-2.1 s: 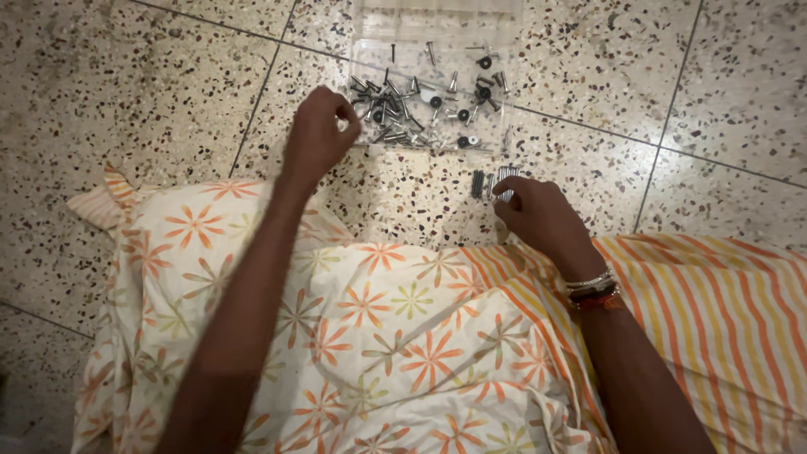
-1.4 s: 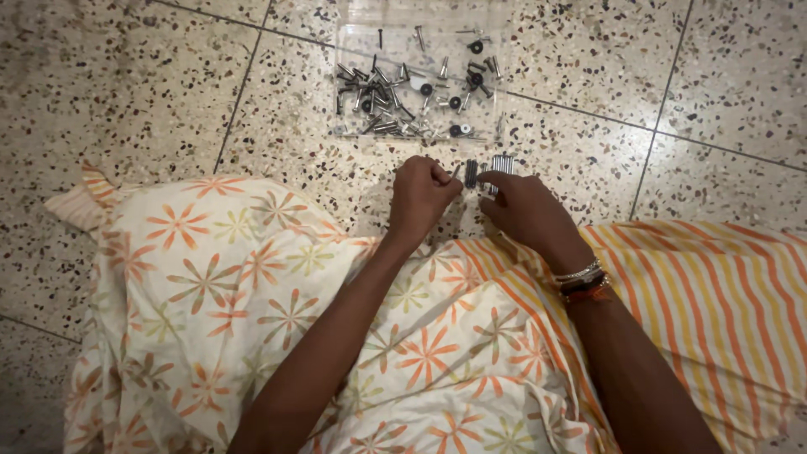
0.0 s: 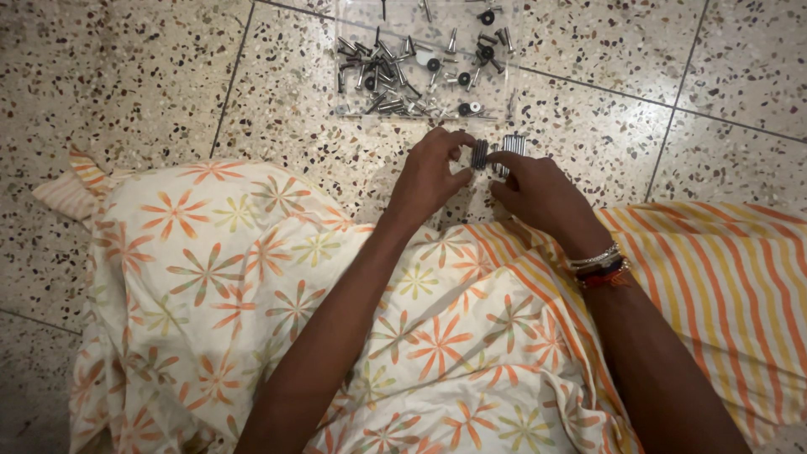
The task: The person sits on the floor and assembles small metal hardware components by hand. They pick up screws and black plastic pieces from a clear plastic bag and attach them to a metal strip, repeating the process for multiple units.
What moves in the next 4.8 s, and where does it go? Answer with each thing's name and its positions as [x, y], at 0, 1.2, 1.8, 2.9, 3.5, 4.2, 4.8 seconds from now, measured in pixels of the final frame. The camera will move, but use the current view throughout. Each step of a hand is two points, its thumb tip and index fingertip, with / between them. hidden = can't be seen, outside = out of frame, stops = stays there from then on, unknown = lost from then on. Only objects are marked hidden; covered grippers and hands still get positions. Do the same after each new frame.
left hand: [467, 176]/[469, 145] [469, 174]/[469, 151] [472, 174]/[467, 153] [472, 175]/[465, 155] [378, 96]/[379, 82] [368, 110]/[367, 92] [349, 95]/[349, 77]

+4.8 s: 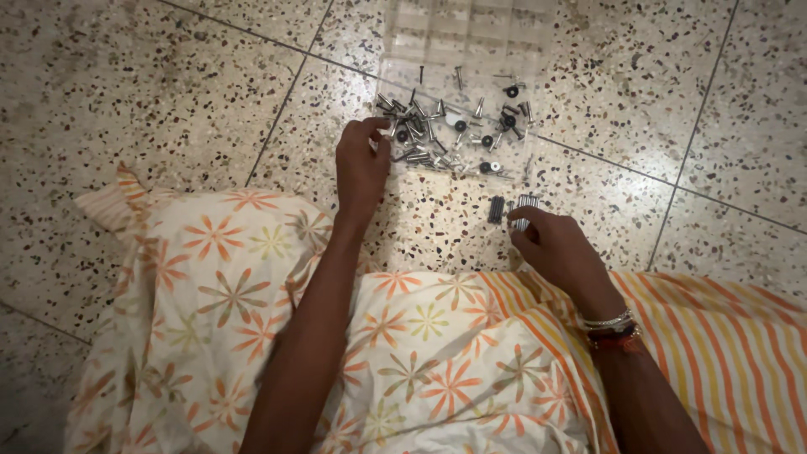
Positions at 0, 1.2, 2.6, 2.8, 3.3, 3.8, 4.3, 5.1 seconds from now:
left hand: [383, 140]/[385, 124] [370, 108]/[367, 91] [404, 129]/[405, 116] [402, 128]/[402, 111] [423, 136]/[421, 105] [422, 139]/[423, 123] [391, 125]/[388, 94] [384, 116]/[392, 105]
right hand: [513, 233]/[512, 217] [524, 222]/[522, 209] [515, 222]/[516, 212] [516, 221]/[517, 213] [520, 221]/[520, 210] [528, 216]/[530, 205] stops

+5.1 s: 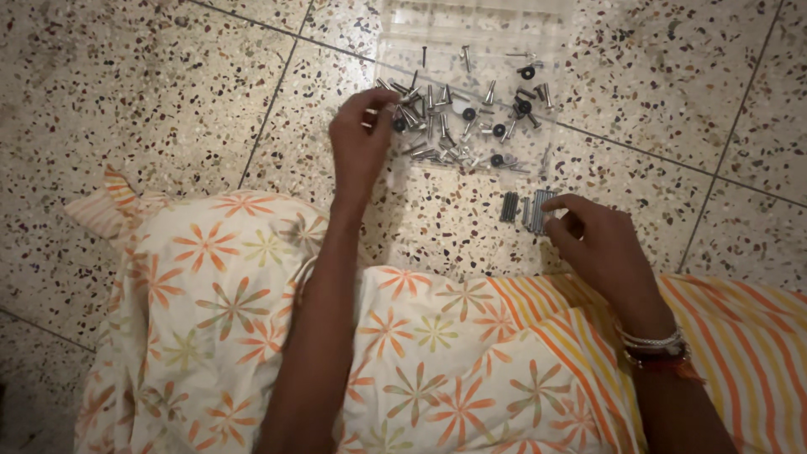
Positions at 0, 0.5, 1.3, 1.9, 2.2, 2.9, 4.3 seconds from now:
left hand: [389, 111]/[397, 99] [408, 153]/[404, 145] [453, 177]/[463, 165] [472, 209]/[479, 200] [491, 201]/[485, 196] [489, 202]/[486, 193] [492, 214]/[497, 192]

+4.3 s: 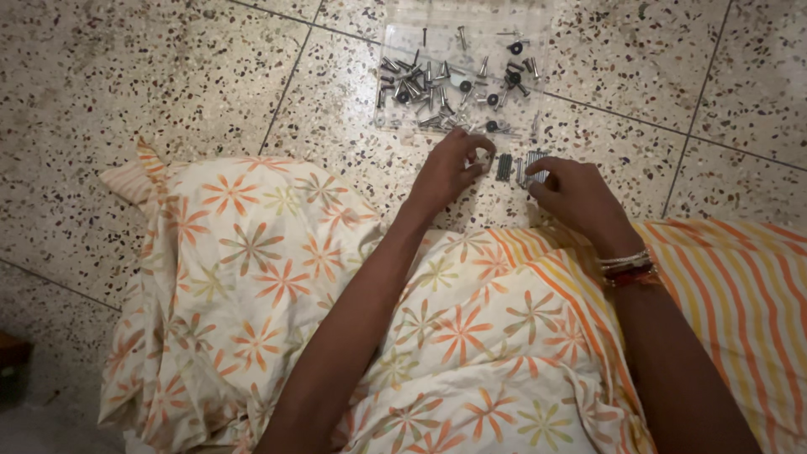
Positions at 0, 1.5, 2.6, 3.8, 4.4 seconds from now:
left hand: [486, 171]/[490, 150] [494, 173]/[498, 151] [490, 173]/[492, 150] [443, 137]/[455, 122] [409, 123]/[419, 100]
right hand: [530, 188]/[530, 174] [529, 188]/[529, 176] [528, 191]/[528, 177] [527, 186]/[527, 176] [496, 140]/[488, 122]

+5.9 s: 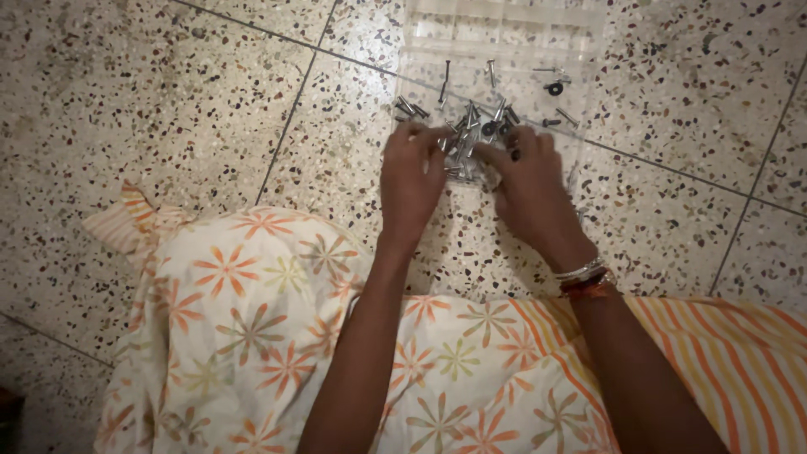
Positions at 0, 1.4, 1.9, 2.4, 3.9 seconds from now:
left hand: [437, 151]/[447, 135] [393, 138]/[394, 116] [376, 137]/[379, 122] [372, 135]/[379, 117] [412, 152]/[416, 136]
right hand: [507, 184]/[479, 150] [521, 168]/[507, 137] [530, 153]/[523, 132] [537, 149]/[529, 131] [562, 138]/[552, 124]

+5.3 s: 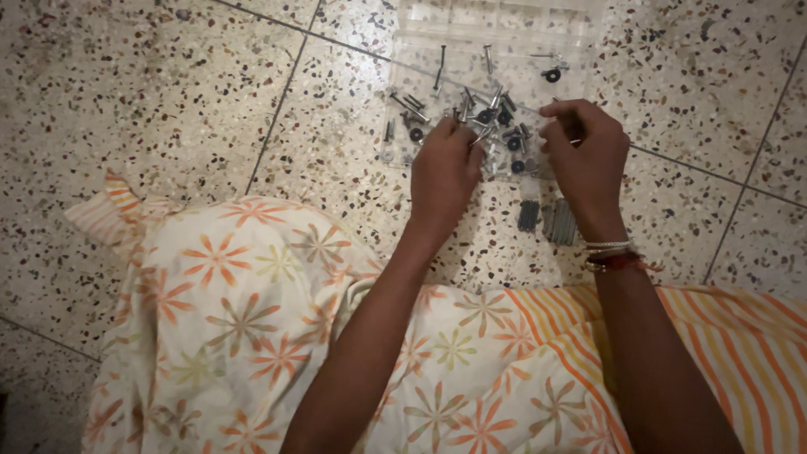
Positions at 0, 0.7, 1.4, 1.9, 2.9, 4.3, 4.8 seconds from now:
small metal screw: hidden [506, 165] [518, 280] [527, 298] [529, 282] [513, 286] [514, 276]
left hand: [479, 148]/[472, 145] [496, 155]/[504, 160] [508, 278]/[515, 269] [518, 305]/[521, 299] [505, 279]/[511, 260] [501, 274]/[503, 250] [508, 283]/[508, 256]
right hand: [552, 122]/[546, 112] [520, 155]/[509, 147] [557, 304]/[549, 290] [543, 305]/[537, 294] [550, 289]/[541, 281] [524, 308]/[520, 291] [525, 306]/[526, 289]

